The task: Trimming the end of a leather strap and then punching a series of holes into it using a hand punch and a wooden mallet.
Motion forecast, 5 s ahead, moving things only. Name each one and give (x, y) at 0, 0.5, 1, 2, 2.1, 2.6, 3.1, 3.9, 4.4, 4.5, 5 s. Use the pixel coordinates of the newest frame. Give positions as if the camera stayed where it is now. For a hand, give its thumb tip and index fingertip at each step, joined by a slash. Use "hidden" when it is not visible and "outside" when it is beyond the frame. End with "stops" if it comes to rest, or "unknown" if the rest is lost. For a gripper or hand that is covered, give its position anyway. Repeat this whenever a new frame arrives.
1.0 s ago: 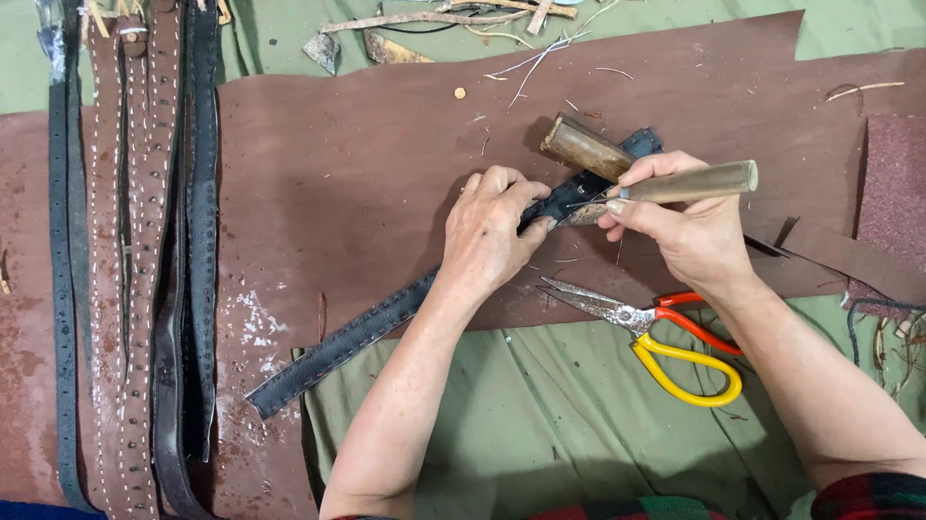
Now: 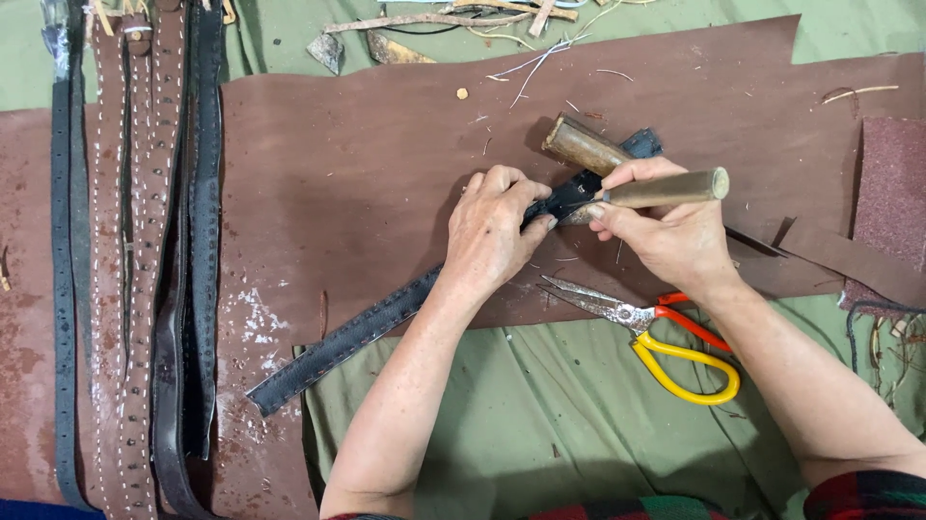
black leather strap: (425, 290) (452, 279) (452, 279) (452, 279) (452, 279) (452, 279) (437, 282) (434, 290) stops
awl with pale wooden handle: (654, 191) (605, 174) (579, 178) (583, 184) (582, 179) (599, 222) (612, 256) (621, 261) (628, 269) (630, 266) (624, 262)
chisel with thick brown wooden handle: (608, 159) (608, 159) (641, 195) (699, 160) (734, 117) (749, 237) stops
left hand: (544, 225)/(545, 195) (608, 214)/(600, 153) (594, 202)/(584, 155) (592, 204)/(587, 176) (593, 204)/(592, 163) (614, 231)/(614, 197) (544, 212)/(551, 193) (545, 198)/(555, 192) stops
right hand: (594, 209)/(605, 186) (582, 209)/(580, 195) (644, 205)/(654, 155) (713, 181)/(731, 115) (733, 154)/(759, 100) (595, 240)/(597, 189) (621, 271)/(603, 246) (631, 274)/(616, 242) (630, 291)/(629, 245) stops

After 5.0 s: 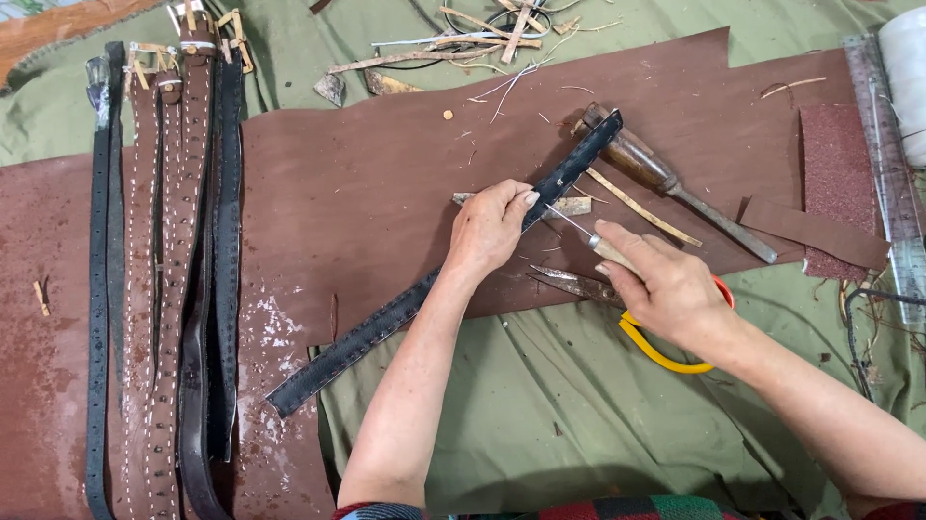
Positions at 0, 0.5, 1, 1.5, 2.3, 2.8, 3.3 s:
black leather strap: (430, 285) (425, 289) (425, 289) (411, 298) stops
awl with pale wooden handle: (602, 247) (595, 246) (582, 243) (593, 244) (595, 243) (583, 237) (588, 245)
right hand: (611, 268)/(602, 228) (599, 262)/(588, 230) (590, 272)/(577, 228) (593, 267)/(586, 225) (597, 259)/(590, 222) (598, 265)/(581, 225) (588, 259)/(580, 224)

